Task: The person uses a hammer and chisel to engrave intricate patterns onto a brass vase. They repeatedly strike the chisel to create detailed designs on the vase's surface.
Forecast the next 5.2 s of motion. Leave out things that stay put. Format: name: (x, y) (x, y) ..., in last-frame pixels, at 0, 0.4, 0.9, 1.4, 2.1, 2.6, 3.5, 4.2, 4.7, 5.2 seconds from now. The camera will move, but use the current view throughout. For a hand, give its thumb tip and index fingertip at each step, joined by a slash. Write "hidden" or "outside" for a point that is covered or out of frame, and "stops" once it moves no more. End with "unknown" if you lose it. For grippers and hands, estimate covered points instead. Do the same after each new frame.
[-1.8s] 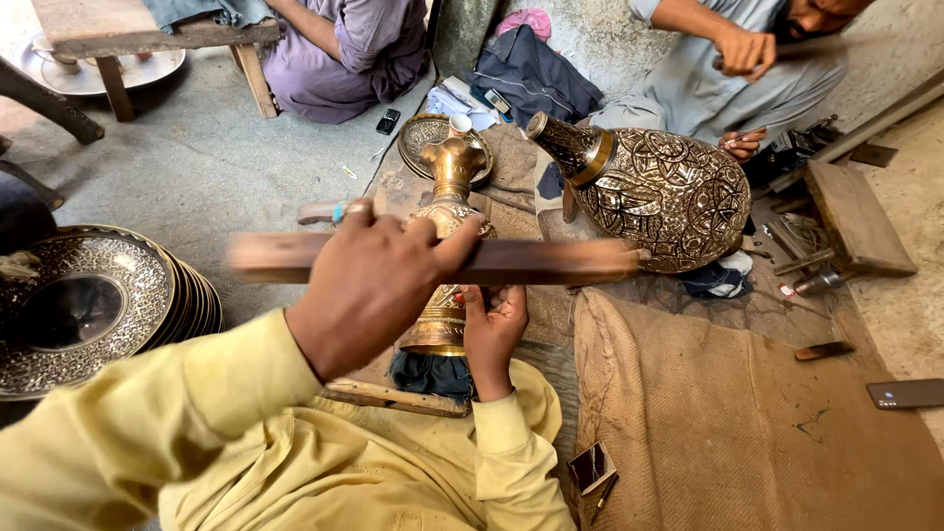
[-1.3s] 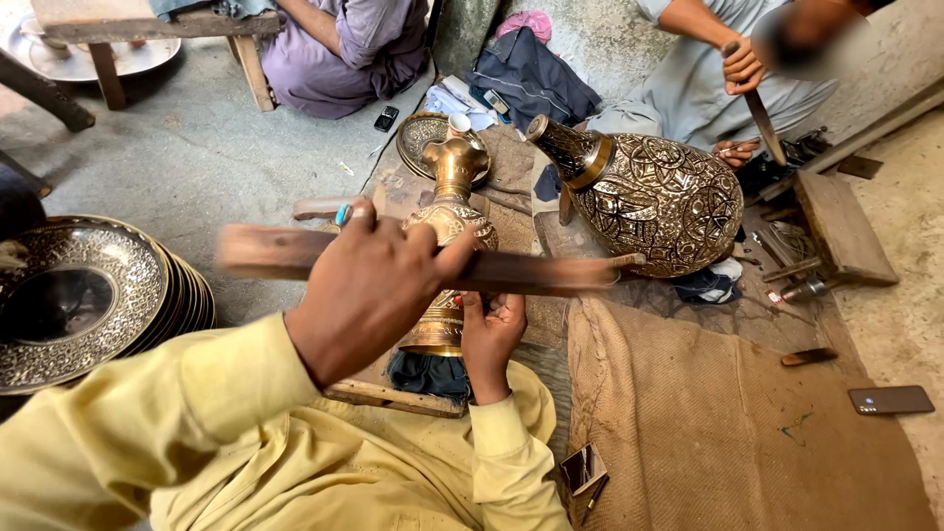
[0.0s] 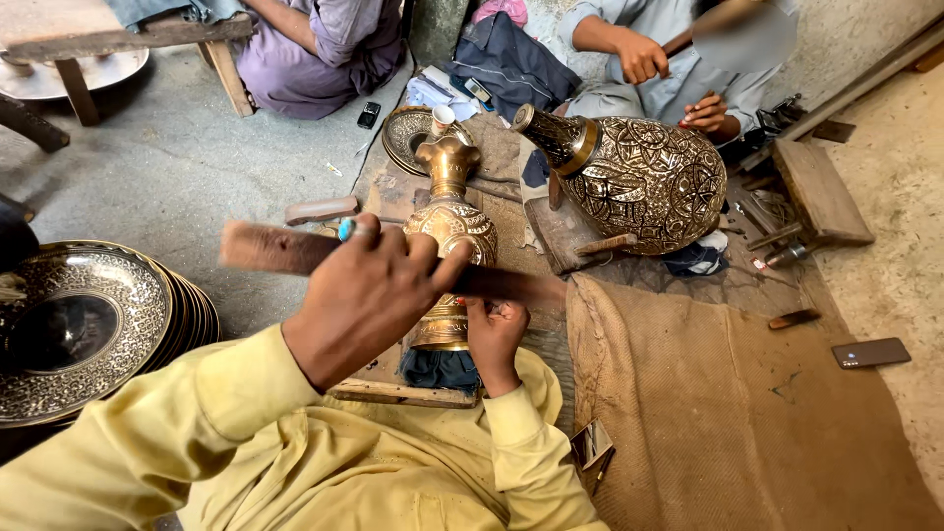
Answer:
flat wooden mallet stick: (398, 268) (413, 271) (390, 280) (400, 276) (426, 309) (366, 293) (424, 300) (437, 358) (461, 367) (363, 253)
small metal chisel with red tip: hidden hidden hidden hidden hidden hidden hidden (511, 303) (518, 309) (518, 250)
left hand: (418, 282)/(464, 238) (408, 277)/(449, 226) (404, 286)/(447, 237) (400, 284)/(447, 239) (393, 306)/(442, 263) (380, 296)/(419, 247) (376, 296)/(431, 256) (419, 365)/(441, 333) (444, 369)/(469, 342) (384, 304)/(370, 283)
right hand: (471, 291)/(480, 281) (469, 293)/(479, 285) (468, 298)/(475, 291) (465, 305)/(470, 296) (461, 309)/(463, 302) (460, 309)/(468, 301) (458, 315)/(468, 305) (506, 290)/(516, 297) (518, 301)/(518, 302) (507, 253)/(513, 236)

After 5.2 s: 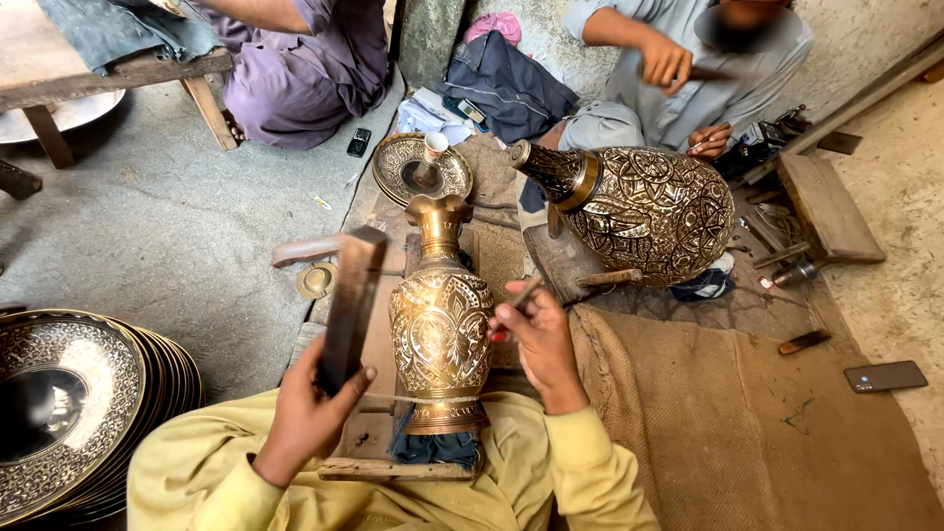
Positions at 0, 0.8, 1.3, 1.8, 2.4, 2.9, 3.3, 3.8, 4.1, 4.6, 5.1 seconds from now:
flat wooden mallet stick: (347, 317) (279, 259) (315, 278) (281, 295) (294, 292) (278, 255) (277, 241) (298, 263) (298, 244) (312, 233) (333, 230)
small metal chisel with red tip: (515, 305) (455, 275) (435, 275) (424, 278) (429, 272) (433, 267) (428, 271) (424, 272) (429, 267) (439, 270) (449, 268)
left hand: (371, 373)/(356, 348) (295, 256)/(333, 207) (307, 306)/(309, 236) (306, 326)/(271, 271) (291, 307)/(305, 246) (305, 283)/(282, 216) (314, 273)/(296, 230) (298, 289)/(302, 224) (308, 279)/(300, 212) (312, 275)/(314, 203) (307, 269)/(326, 217)
right hand: (503, 309)/(509, 289) (437, 289)/(449, 266) (430, 299)/(428, 273) (422, 299)/(428, 280) (424, 293)/(435, 280) (423, 288)/(427, 270) (420, 292)/(429, 277) (420, 290)/(430, 277) (424, 288)/(426, 263) (428, 288)/(431, 267) (436, 287)/(443, 268)

